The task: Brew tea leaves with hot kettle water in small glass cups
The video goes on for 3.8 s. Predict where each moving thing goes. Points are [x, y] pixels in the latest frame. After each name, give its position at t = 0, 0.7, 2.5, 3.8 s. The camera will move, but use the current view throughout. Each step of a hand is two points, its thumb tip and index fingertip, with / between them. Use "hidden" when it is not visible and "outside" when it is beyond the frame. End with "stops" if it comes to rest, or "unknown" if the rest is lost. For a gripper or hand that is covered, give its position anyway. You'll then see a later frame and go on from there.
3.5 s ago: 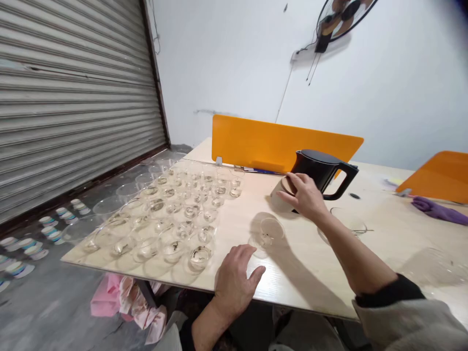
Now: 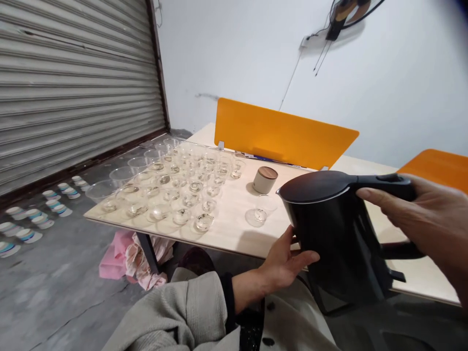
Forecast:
black electric kettle: [336, 242] [331, 233] stops
left hand: [323, 255]/[310, 229] [317, 245]/[311, 229] unknown
right hand: [354, 189]/[374, 199] [321, 176]/[340, 184] [306, 176]/[326, 181] [316, 177]/[334, 183]

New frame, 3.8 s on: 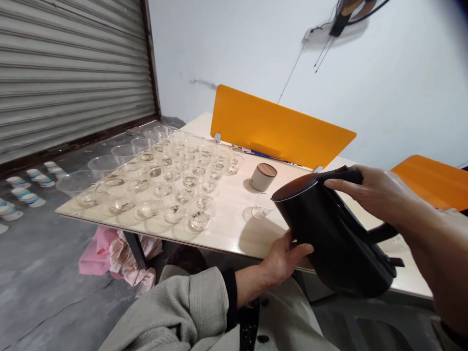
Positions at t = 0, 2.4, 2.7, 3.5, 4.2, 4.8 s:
black electric kettle: [333, 235] hidden [307, 171] stops
left hand: [318, 245]/[312, 228] [251, 224]/[252, 219] stops

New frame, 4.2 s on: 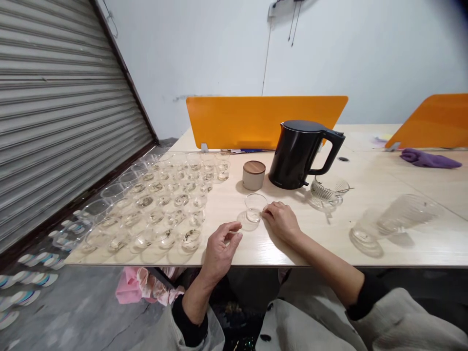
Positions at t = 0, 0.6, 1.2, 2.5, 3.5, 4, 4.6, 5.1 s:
left hand: [241, 232]/[241, 225] [241, 232]/[241, 225] [239, 228]/[239, 219] [257, 231]/[254, 212] [251, 224]/[240, 208] [256, 226]/[243, 209] [258, 228]/[244, 209] [259, 229]/[248, 211]
right hand: [264, 212]/[263, 215] [263, 192]/[267, 198] [265, 193]/[263, 191] [272, 213]/[263, 205] [276, 221]/[276, 205] [275, 222]/[276, 206] [274, 224]/[268, 211] [274, 224]/[268, 210]

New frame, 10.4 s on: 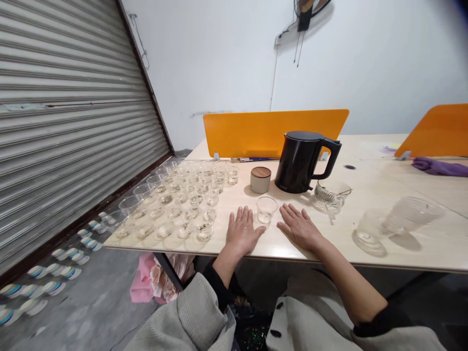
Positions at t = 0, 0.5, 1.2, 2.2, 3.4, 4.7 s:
right hand: [278, 223]/[278, 209] [279, 223]/[279, 209] [279, 224]/[279, 209] [341, 193]/[359, 180] [293, 202]/[282, 201] [278, 205]/[273, 205]

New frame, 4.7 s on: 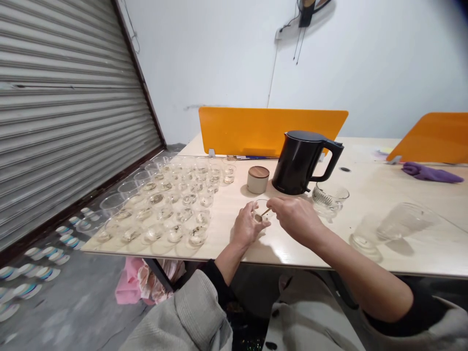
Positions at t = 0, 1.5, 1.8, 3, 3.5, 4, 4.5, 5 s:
small golden spoon: [265, 212] [266, 209] [263, 208] [284, 201] [309, 187] [338, 193] stops
right hand: [278, 208]/[272, 208] [281, 209]/[273, 209] [281, 210]/[270, 208] [311, 201]/[308, 200] [341, 191]/[337, 189] [346, 192]/[351, 193] [338, 201]/[348, 187] [272, 224]/[270, 211]

